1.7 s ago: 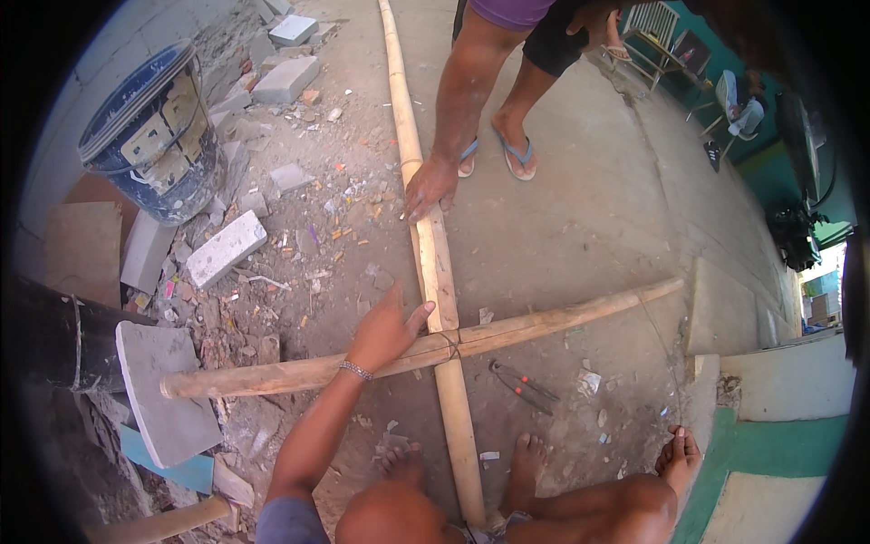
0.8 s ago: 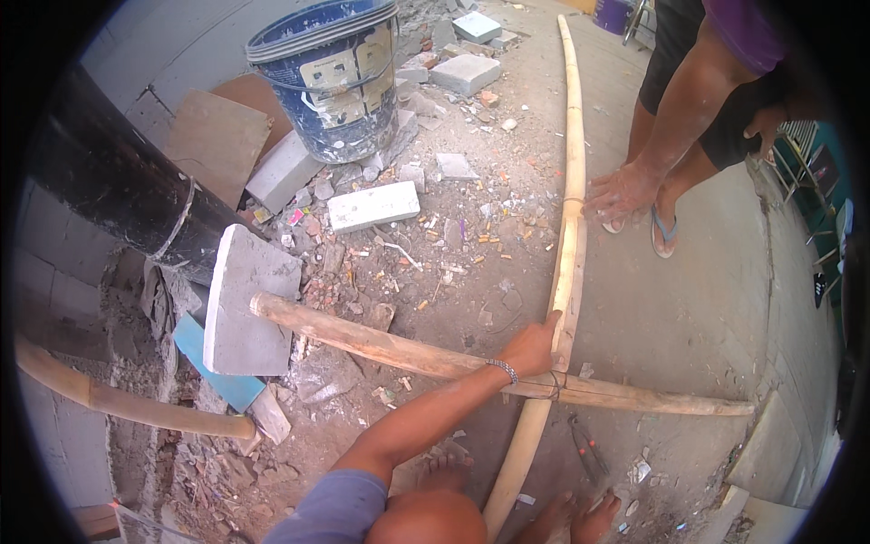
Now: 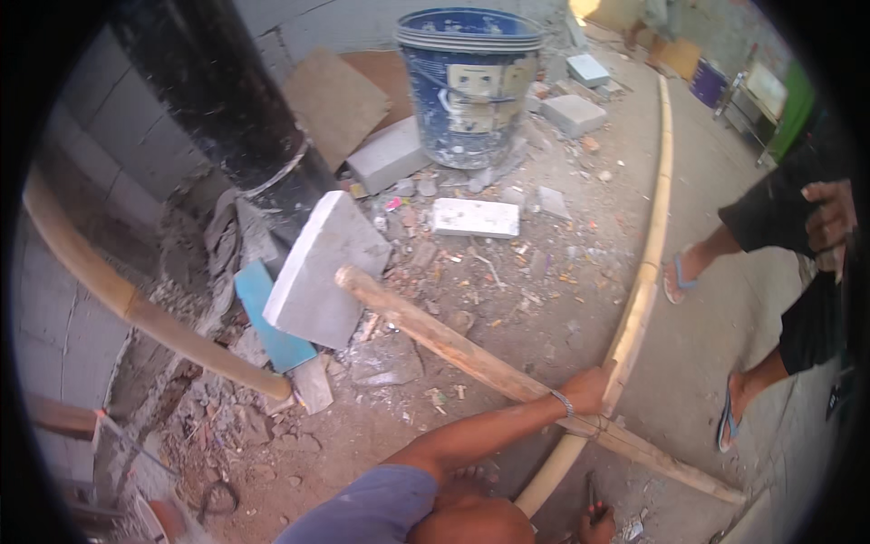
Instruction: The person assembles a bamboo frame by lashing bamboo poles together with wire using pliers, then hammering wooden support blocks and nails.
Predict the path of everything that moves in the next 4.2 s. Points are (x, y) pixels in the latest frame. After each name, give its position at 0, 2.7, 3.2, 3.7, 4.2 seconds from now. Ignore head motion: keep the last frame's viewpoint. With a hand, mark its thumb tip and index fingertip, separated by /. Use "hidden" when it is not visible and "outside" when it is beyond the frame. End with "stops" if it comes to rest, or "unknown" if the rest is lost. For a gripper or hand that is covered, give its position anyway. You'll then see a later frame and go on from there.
black pliers with orange bands: (593, 500) hidden (478, 456) stops
small orange and white tool bucket: hidden (162, 498) (166, 484) (364, 450) outside
claw hammer with green handle: hidden hidden hidden (309, 468) outside
left hand: (604, 407)/(609, 361) (178, 516)/(172, 515) (166, 523)/(164, 509) (305, 509)/(307, 499) outside

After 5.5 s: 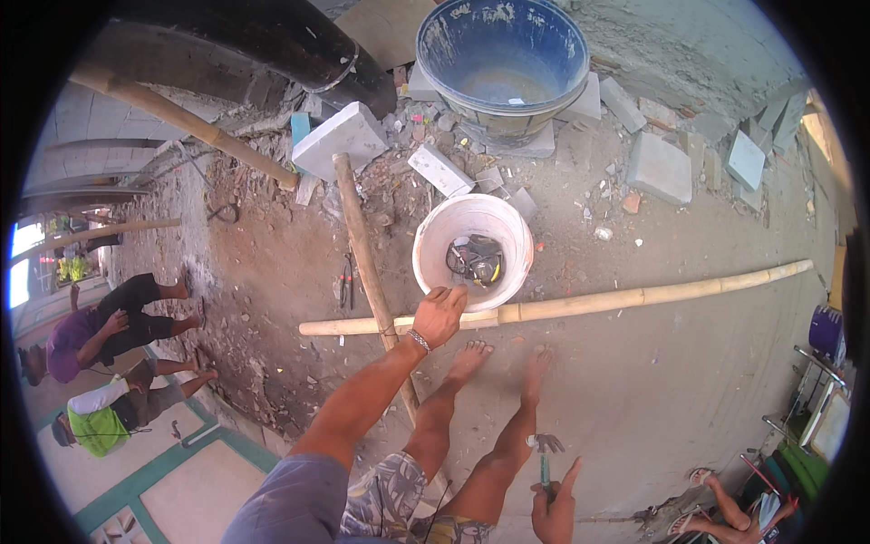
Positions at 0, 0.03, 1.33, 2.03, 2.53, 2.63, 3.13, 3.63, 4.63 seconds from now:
small orange and white tool bucket: (473, 253) (467, 248) (445, 256) stops
claw hammer with green handle: (545, 469) (551, 463) (421, 315) (408, 322) (394, 318) (417, 323) (411, 323) (406, 317) (467, 290)
short wooden block: (465, 321) (465, 321) (454, 296) (453, 296) (449, 300) (450, 298) (447, 298) (444, 300) (441, 318)
left hand: (458, 313)/(462, 301) (457, 305)/(460, 294) (458, 296)/(450, 308) (460, 293)/(454, 305) (457, 294)/(448, 308) (457, 293)/(450, 306) (453, 291)/(448, 304) (455, 292)/(450, 303) (454, 306)/(430, 326)
right hand: (540, 489)/(550, 466) (545, 480)/(554, 463) (441, 331)/(434, 319) (426, 332)/(418, 321) (419, 334)/(410, 325) (432, 326)/(427, 318) (422, 326)/(425, 320) (423, 324)/(430, 316) (480, 303)/(479, 294)

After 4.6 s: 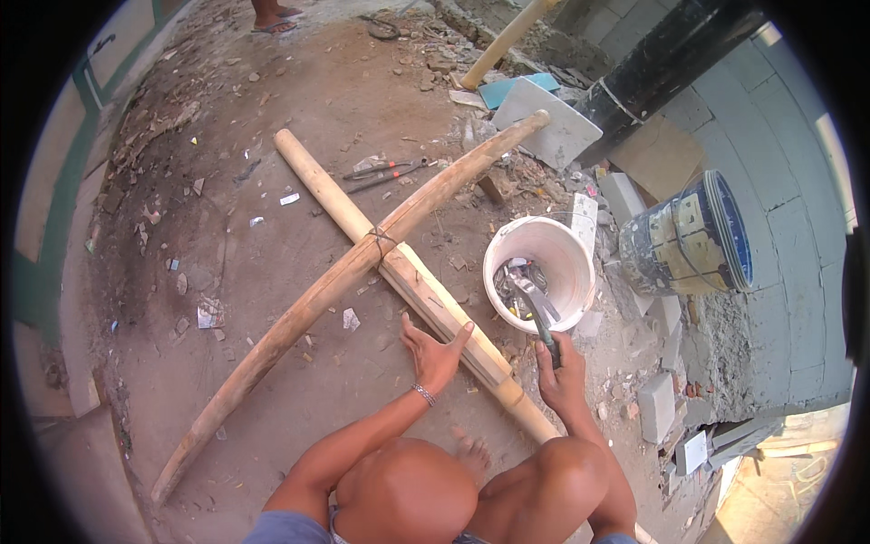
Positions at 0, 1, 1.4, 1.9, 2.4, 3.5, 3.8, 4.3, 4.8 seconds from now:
claw hammer with green handle: (541, 321) (544, 401) (549, 407) (550, 405) (549, 406) (534, 403) (534, 402) (471, 370) (515, 387)
short wooden block: (446, 314) (446, 314) (446, 314) (446, 314) (446, 314) (446, 314) (446, 314) (445, 320) (482, 334)
steel nail: hidden hidden hidden hidden hidden hidden hidden (517, 245) (372, 329)
left hand: (468, 326)/(401, 314) (483, 279)/(482, 276) (485, 280)/(482, 278) (490, 283)/(484, 280) (495, 283)/(490, 279) (496, 275)/(488, 274) (499, 273)/(488, 273) (503, 255)/(493, 246) (364, 350)/(359, 358)
right hand: (538, 347)/(546, 339) (537, 410)/(545, 412) (540, 414)/(544, 417) (541, 415)/(546, 417) (540, 414)/(547, 417) (527, 416)/(538, 418) (523, 412)/(534, 410) (474, 391)/(494, 366) (502, 388)/(498, 396)

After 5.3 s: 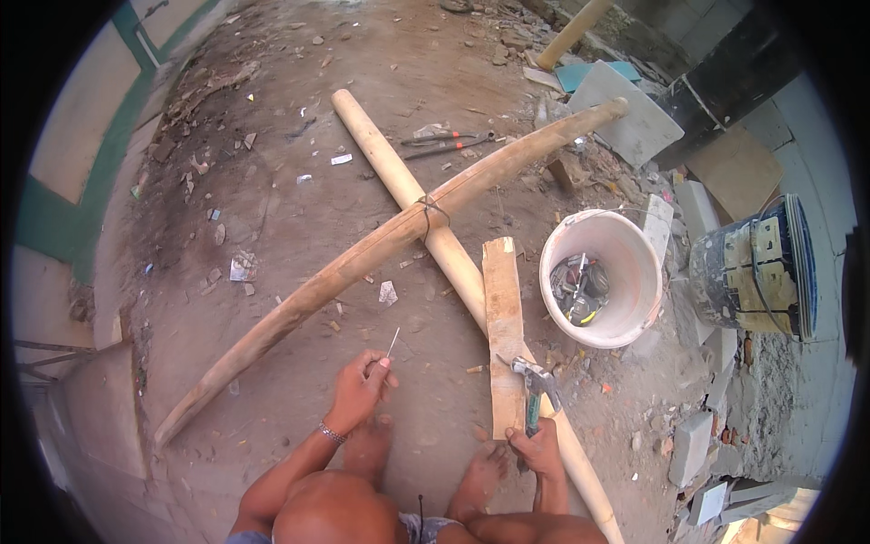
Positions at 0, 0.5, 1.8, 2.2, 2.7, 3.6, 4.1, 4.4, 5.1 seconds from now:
claw hammer with green handle: (533, 401) (466, 439) (425, 376) (452, 353) (447, 365) (519, 417) (505, 420) (503, 413) (494, 401)
short wooden block: (504, 336) (449, 353) (423, 378) (423, 378) (423, 378) (411, 378) (402, 331) (397, 333) (426, 369)
steel nail: (393, 344) (387, 324) (394, 307) (387, 308) (392, 308) (444, 384) (372, 313) (370, 312) (412, 347)
left hand: (387, 362)/(390, 366) (388, 342)/(394, 344) (384, 312)/(389, 309) (382, 306)/(386, 305) (386, 316)/(388, 312) (418, 380)/(422, 372) (367, 325)/(364, 333) (369, 325)/(376, 334) (411, 347)/(410, 334)
right hand: (507, 431)/(510, 431) (470, 456)/(478, 432) (438, 396)/(444, 388) (456, 372)/(461, 370) (452, 382)/(462, 387) (504, 431)/(503, 442) (493, 432)/(495, 438) (491, 424)/(494, 427) (484, 416)/(486, 420)

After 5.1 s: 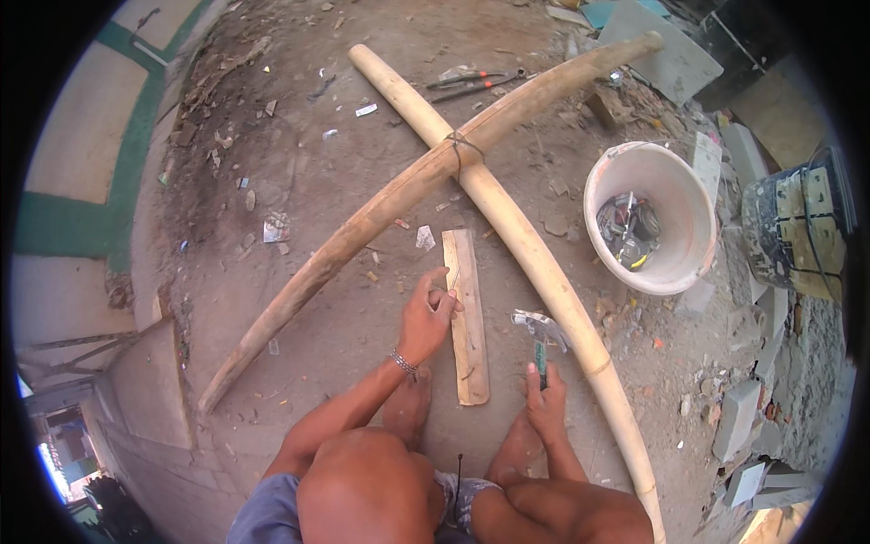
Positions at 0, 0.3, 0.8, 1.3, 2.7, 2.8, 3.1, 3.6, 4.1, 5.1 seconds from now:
claw hammer with green handle: (540, 352) (523, 351) (464, 364) (476, 368) (465, 313) (465, 308) (488, 317) (465, 307) (474, 290) (465, 294)
steel nail: (451, 294) (452, 272) (421, 241) (427, 262) (436, 288) stops
left hand: (449, 294)/(449, 281) (452, 269)/(453, 264) (426, 249)/(421, 242) (435, 266)/(432, 260) (442, 293)/(442, 285) (441, 293)/(442, 285) (444, 292)/(444, 286) (446, 290)/(445, 286) (482, 342)/(427, 298) unknown
right hand: (529, 368)/(531, 373) (507, 368)/(518, 370) (465, 385)/(490, 356) (474, 387)/(497, 365) (481, 344)/(480, 316) (481, 340)/(481, 314) (478, 342)/(483, 318) (480, 338)/(493, 332) (473, 333)/(477, 314) (471, 328)/(492, 329)

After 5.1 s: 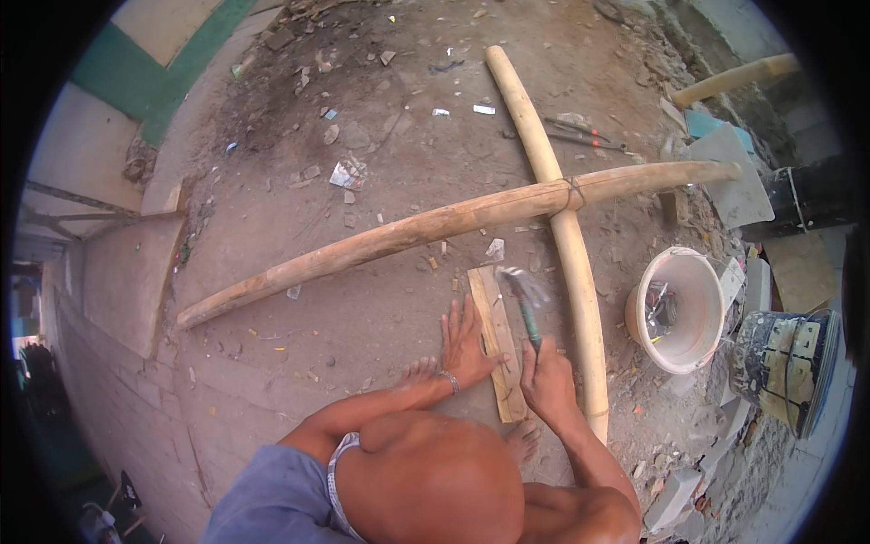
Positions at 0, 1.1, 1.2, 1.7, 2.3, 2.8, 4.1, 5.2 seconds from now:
claw hammer with green handle: (529, 316) (550, 298) (700, 304) (753, 374) (541, 326) (530, 334) (740, 403) (680, 389)
right hand: (526, 346)/(538, 353) (553, 329)/(562, 342) (626, 329)/(617, 333) (683, 377)/(661, 348) (538, 353)/(549, 360) (538, 355)/(549, 362) (683, 406)/(655, 370) (638, 381)/(613, 373)

